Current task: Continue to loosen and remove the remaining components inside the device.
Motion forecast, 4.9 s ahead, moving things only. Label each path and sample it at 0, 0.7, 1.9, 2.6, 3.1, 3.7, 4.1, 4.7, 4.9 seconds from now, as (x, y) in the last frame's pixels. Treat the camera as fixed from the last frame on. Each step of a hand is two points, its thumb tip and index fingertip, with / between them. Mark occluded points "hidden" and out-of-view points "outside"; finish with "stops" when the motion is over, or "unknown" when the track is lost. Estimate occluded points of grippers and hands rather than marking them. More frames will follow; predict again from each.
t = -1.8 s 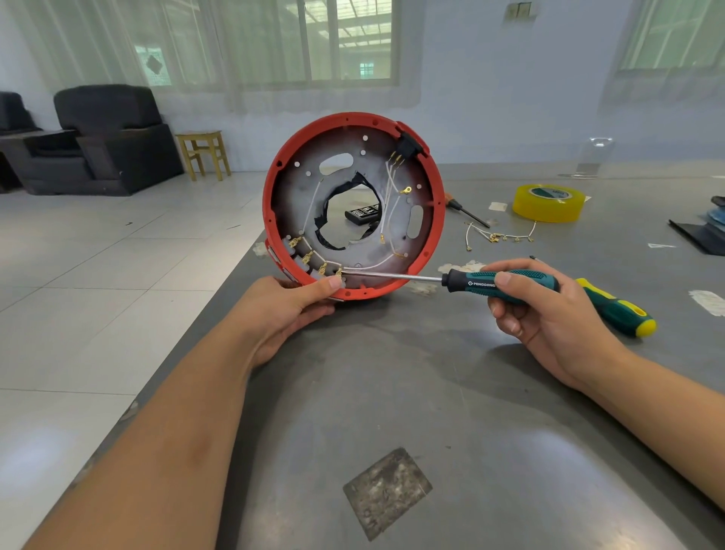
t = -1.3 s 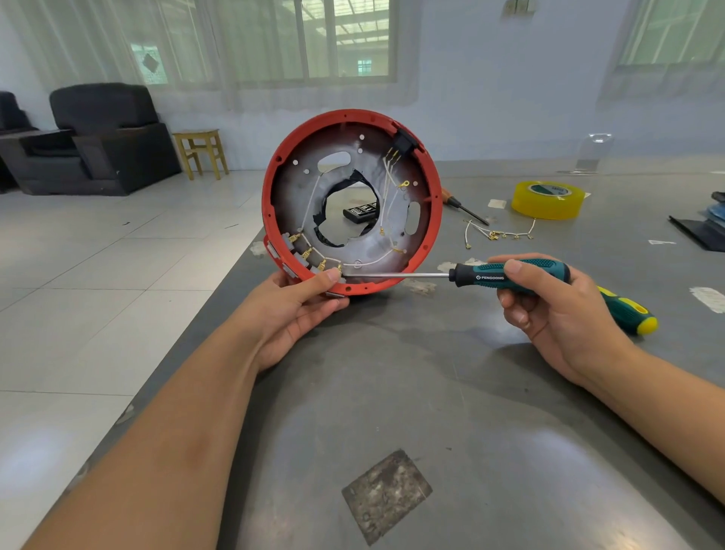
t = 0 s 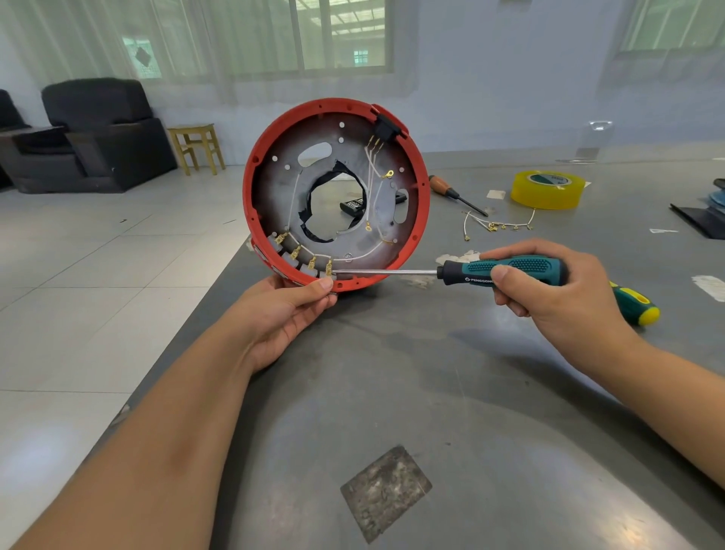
round red and black cooker base: (336, 195) (320, 191) stops
right hand: (491, 267)/(484, 256) (487, 285)/(474, 261) (488, 269)/(482, 253) (493, 274)/(475, 255) (494, 270)/(479, 255) (487, 271)/(477, 255) stops

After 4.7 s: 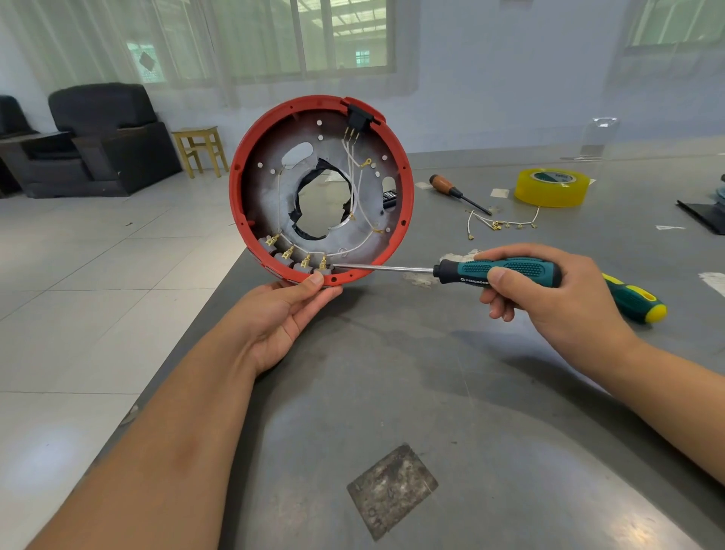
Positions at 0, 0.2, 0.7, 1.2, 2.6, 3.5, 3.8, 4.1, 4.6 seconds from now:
round red and black cooker base: (322, 191) (324, 192) (338, 195) (344, 196) (321, 186) (327, 184) stops
teal and black screwdriver: (451, 271) (452, 271) (446, 292) (454, 303) (428, 314) (437, 304) stops
left hand: (321, 279)/(328, 279) (323, 281)/(328, 280) (327, 286)/(326, 280) (330, 287)/(316, 276) (322, 276)/(306, 268) stops
right hand: (491, 272)/(478, 257) (492, 271)/(479, 256) (482, 306)/(476, 289) (464, 306)/(447, 299) (440, 322)/(423, 307) (451, 311)/(431, 297) stops

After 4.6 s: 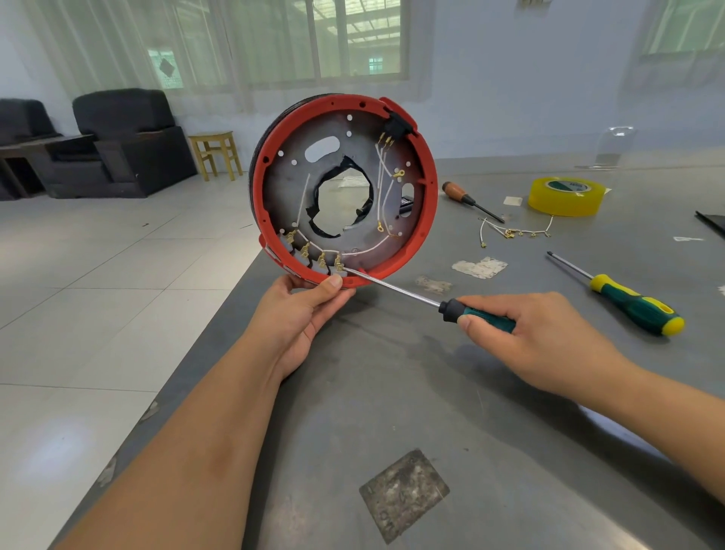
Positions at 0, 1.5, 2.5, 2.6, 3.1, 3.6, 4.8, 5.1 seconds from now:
round red and black cooker base: (343, 191) (350, 188) (343, 183) (343, 182) (342, 183) (345, 193) (346, 228) (341, 221)
teal and black screwdriver: (452, 310) (458, 307) (455, 305) (455, 304) (455, 304) (451, 311) (446, 323) (443, 318)
left hand: (339, 282)/(324, 273) (340, 281)/(327, 274) (336, 280)/(325, 272) (337, 279)/(325, 272) (337, 279)/(324, 271) (338, 283)/(329, 279) (306, 284)/(309, 290) (301, 279)/(300, 284)
right hand: (464, 318)/(445, 309) (470, 311)/(451, 306) (470, 319)/(453, 289) (471, 318)/(453, 289) (469, 318)/(454, 291) (463, 306)/(446, 303) (459, 318)/(444, 318) (452, 314)/(436, 313)

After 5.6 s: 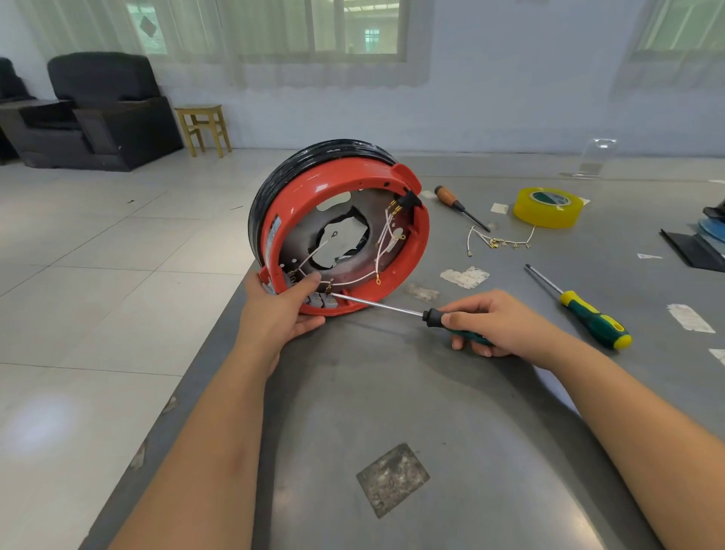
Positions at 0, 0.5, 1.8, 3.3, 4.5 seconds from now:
round red and black cooker base: (339, 228) (332, 224) (326, 226) (302, 223) (292, 223)
teal and black screwdriver: (434, 318) (448, 304) (427, 315) (410, 338) (404, 336)
left hand: (319, 273)/(283, 269) (312, 272)/(289, 271) (310, 290)/(315, 295) stops
right hand: (441, 317)/(430, 316) (466, 313)/(454, 300) (449, 328)/(435, 311) (431, 356)/(411, 328) (424, 354)/(402, 328)

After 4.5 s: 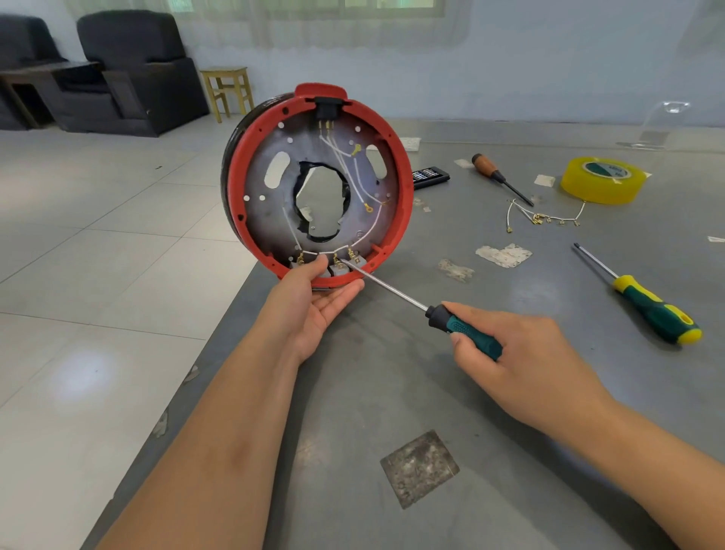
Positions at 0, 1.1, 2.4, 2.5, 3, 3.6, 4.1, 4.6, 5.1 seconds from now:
round red and black cooker base: (318, 188) (351, 189) (363, 191) (362, 191) (347, 189) (342, 188) (344, 188) (333, 190) (355, 193)
teal and black screwdriver: (438, 316) (463, 307) (470, 308) (469, 309) (461, 306) (459, 311) (454, 314) stops
left hand: (331, 260)/(338, 263) (330, 254)/(344, 272) (339, 261)/(342, 270) (338, 261)/(342, 270) (333, 260)/(341, 266) (331, 260)/(341, 264) (323, 229)/(344, 258) (305, 244)/(334, 301) (324, 262)/(348, 305)
right hand: (461, 337)/(435, 307) (483, 310)/(461, 307) (492, 309)/(472, 304) (493, 316)/(471, 304) (484, 325)/(462, 294) (482, 326)/(463, 298) (475, 330)/(453, 307) (473, 334)/(451, 315) (478, 335)/(451, 313)

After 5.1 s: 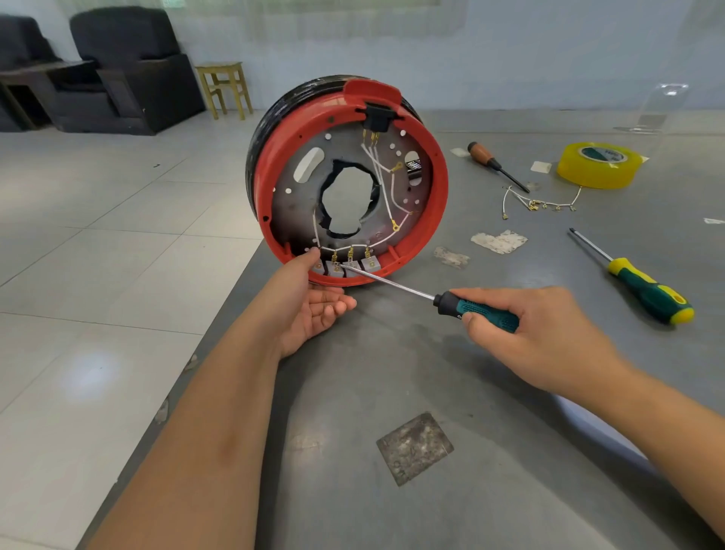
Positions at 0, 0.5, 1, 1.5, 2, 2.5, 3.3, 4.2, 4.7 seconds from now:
round red and black cooker base: (348, 181) (353, 180) (357, 181) (360, 181) (353, 181) (347, 180) (342, 179) (305, 176) (337, 181)
teal and black screwdriver: (446, 303) (452, 298) (458, 299) (457, 299) (454, 300) (448, 301) (447, 296) (431, 309) (448, 297)
left hand: (320, 251)/(344, 293) (321, 257)/(345, 294) (329, 259)/(349, 296) (326, 260)/(335, 277) (325, 261)/(340, 278) (321, 261)/(340, 279) (322, 262)/(341, 282) (320, 263)/(348, 274) (327, 267)/(350, 285)
right hand: (471, 318)/(445, 297) (478, 308)/(454, 295) (480, 299)/(458, 294) (482, 315)/(457, 288) (479, 313)/(459, 283) (477, 321)/(456, 285) (471, 303)/(443, 287) (449, 327)/(433, 293) (475, 308)/(444, 288)

